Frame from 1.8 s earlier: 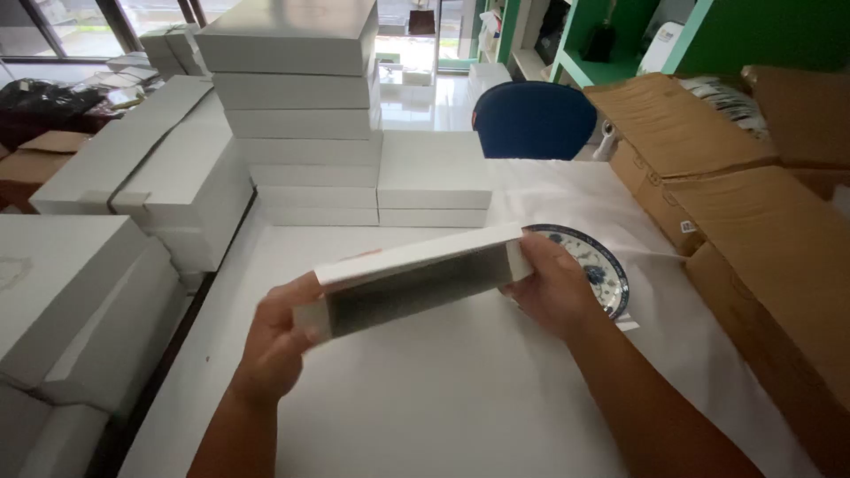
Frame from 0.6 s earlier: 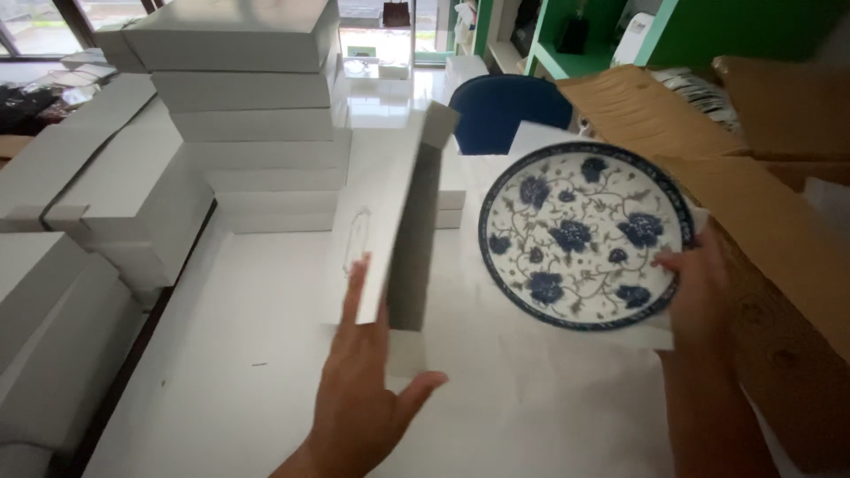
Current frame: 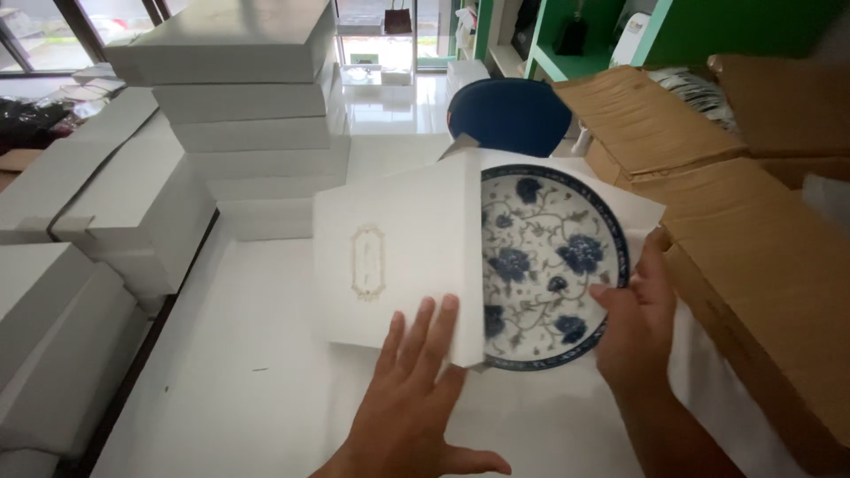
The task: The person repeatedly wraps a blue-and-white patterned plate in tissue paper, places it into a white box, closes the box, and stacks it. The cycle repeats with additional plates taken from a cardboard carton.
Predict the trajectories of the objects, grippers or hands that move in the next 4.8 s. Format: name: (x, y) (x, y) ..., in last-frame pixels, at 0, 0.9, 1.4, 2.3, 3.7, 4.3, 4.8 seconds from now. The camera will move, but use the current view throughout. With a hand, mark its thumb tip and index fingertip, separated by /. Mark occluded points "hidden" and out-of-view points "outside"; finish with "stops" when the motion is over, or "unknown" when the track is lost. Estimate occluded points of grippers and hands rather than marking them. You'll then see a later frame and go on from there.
white box with gold emblem: (398, 263) (434, 286) (435, 296) (489, 389) (441, 313) (440, 322) (440, 329)
pair of blue floral plates with tissue: (529, 267) (553, 267) hidden hidden (445, 303) (444, 302) hidden
left hand: (513, 474)/(474, 355) (367, 308)/(336, 262) (367, 309)/(347, 266) (366, 331)/(419, 335) (363, 334)/(360, 302) (358, 329)/(360, 310) (334, 347)/(350, 304)
right hand: (595, 290)/(604, 240) (569, 273)/(566, 238) (542, 281)/(532, 246) (511, 304)/(500, 260) (536, 305)/(545, 232) (522, 314)/(579, 271) (555, 309)/(543, 299)

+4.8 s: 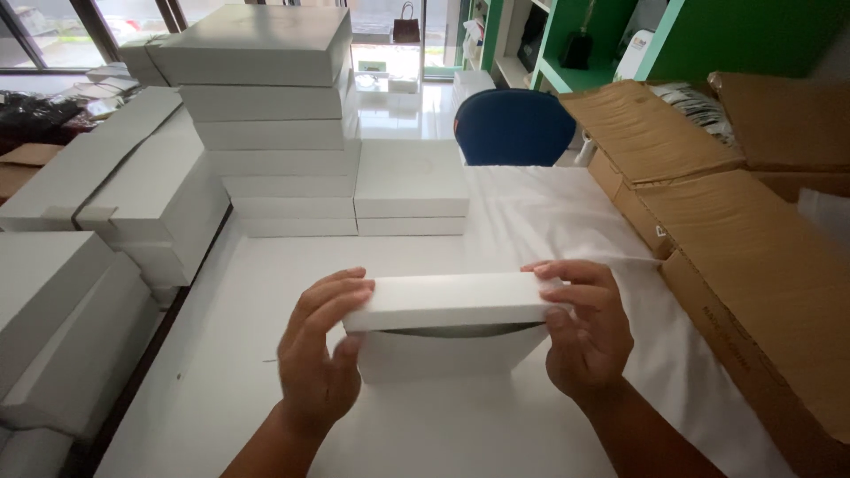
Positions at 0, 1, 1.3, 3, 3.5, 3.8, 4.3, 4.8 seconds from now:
white box with gold emblem: (449, 323) (454, 338) (440, 343) (467, 415) (455, 150) (418, 153) (419, 163) (409, 163)
left hand: (349, 336)/(364, 296) (369, 384)/(368, 332) (400, 356)/(402, 336) unknown
right hand: (559, 307)/(548, 298) (531, 357)/(540, 314) (511, 338)/(514, 336) (543, 469)/(540, 412) (502, 157)/(500, 155) (464, 156)/(468, 159) (459, 163)/(470, 181) (244, 227)/(246, 205)

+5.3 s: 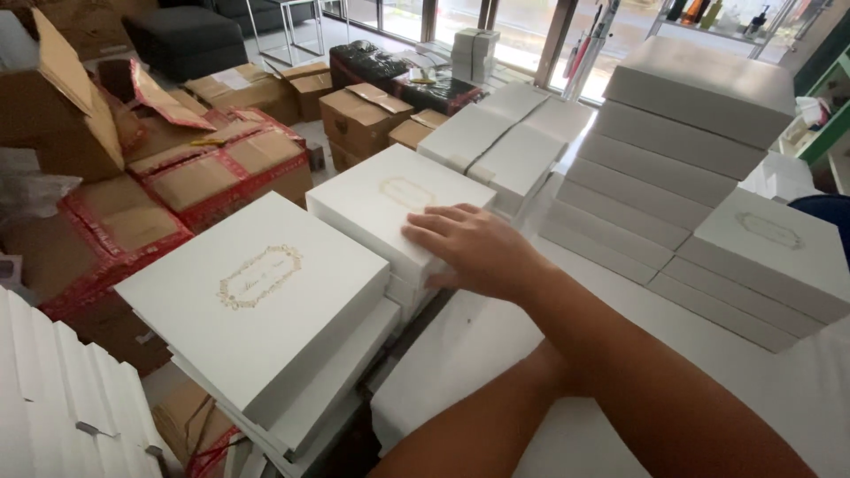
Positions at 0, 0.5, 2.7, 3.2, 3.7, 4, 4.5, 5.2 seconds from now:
white box with gold emblem: (401, 206) (518, 258) (608, 325) stops
left hand: (604, 378)/(599, 362) (642, 474)/(643, 449) unknown
right hand: (434, 285)/(401, 229) (514, 339)/(528, 276) outside outside outside unknown

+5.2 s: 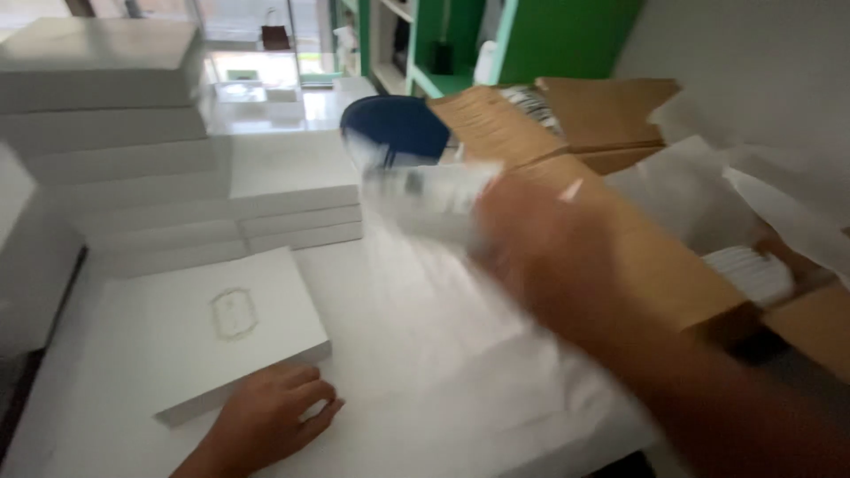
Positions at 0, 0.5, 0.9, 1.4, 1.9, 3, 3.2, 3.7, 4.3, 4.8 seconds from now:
blue floral plate: (432, 190) (400, 322) (400, 340) (401, 357) (403, 358) (399, 349) (395, 333) (460, 200) (428, 237) (424, 241)
blue floral plate: (434, 212) (398, 330) (398, 345) (403, 357) stops
left hand: (339, 398)/(324, 404) (274, 380)/(291, 333) (298, 385)/(297, 329) (369, 430)/(372, 396) (373, 424)/(372, 399) (371, 388)/(362, 386) (357, 379)/(355, 358) (390, 437)/(391, 374) (387, 435)/(388, 405) (375, 405)/(374, 376)
right hand: (489, 230)/(513, 204) (405, 358)/(409, 363) (408, 383)/(420, 391) (402, 447)/(412, 406) (404, 303)/(413, 296) (433, 387)/(400, 350) (411, 378)/(416, 367) (493, 218)/(501, 219) (425, 273)/(410, 261) (444, 283)/(431, 274)

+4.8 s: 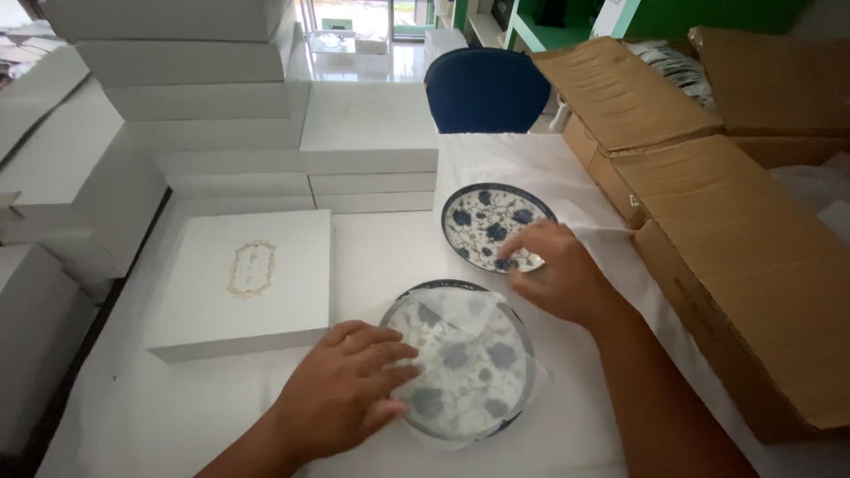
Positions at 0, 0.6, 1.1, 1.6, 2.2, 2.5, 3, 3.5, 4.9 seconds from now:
white tissue paper sheet: (460, 362) (460, 340) (457, 344) (446, 270) (453, 331) (455, 351) (452, 359) stops
left hand: (415, 405)/(419, 371) (413, 419)/(423, 369) (392, 352)/(385, 291) (336, 290)/(323, 263) (366, 410)/(352, 411) (375, 435)/(364, 437) (372, 465)/(368, 398) (437, 381)/(425, 301) (406, 417)/(396, 424)
right hand: (515, 277)/(500, 264) (491, 254)/(496, 259) (492, 257)/(491, 237) (547, 240)/(553, 231) (546, 389)/(561, 376) (558, 411)/(562, 405) (586, 400)/(566, 351) (441, 370)/(454, 302) (504, 435)/(513, 439)

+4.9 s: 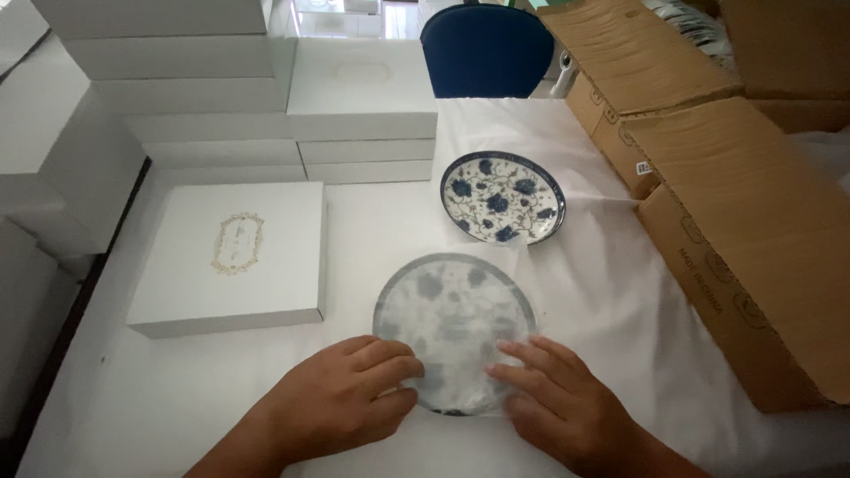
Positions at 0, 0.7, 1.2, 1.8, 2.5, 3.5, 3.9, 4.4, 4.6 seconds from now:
blue floral plate: (502, 198) (502, 198) (510, 188) (510, 248) (470, 327) (465, 319) (518, 208) (513, 215) (505, 216)
blue floral plate: (454, 335) (454, 335) (454, 335) (454, 335) (454, 335) (465, 326) (516, 216) (513, 222) (505, 223)
white tissue paper sheet: (452, 332) (462, 337) (462, 337) (462, 337) hidden (545, 384) (560, 263) stops
left hand: (407, 392)/(397, 399) (415, 403)/(414, 339) (417, 398)/(418, 333) (414, 397)/(412, 323) (383, 337)/(394, 298) (403, 339)/(386, 273) (358, 307)/(356, 269) (203, 254)/(158, 231) (207, 263)/(159, 243)
right hand: (507, 408)/(516, 411) (584, 258)/(590, 232) (564, 207)/(560, 202) (581, 258)/(565, 253) (539, 317)/(523, 303) (518, 307)/(505, 285) (560, 229)/(556, 218) (544, 202)/(592, 186) (380, 270)/(392, 242)

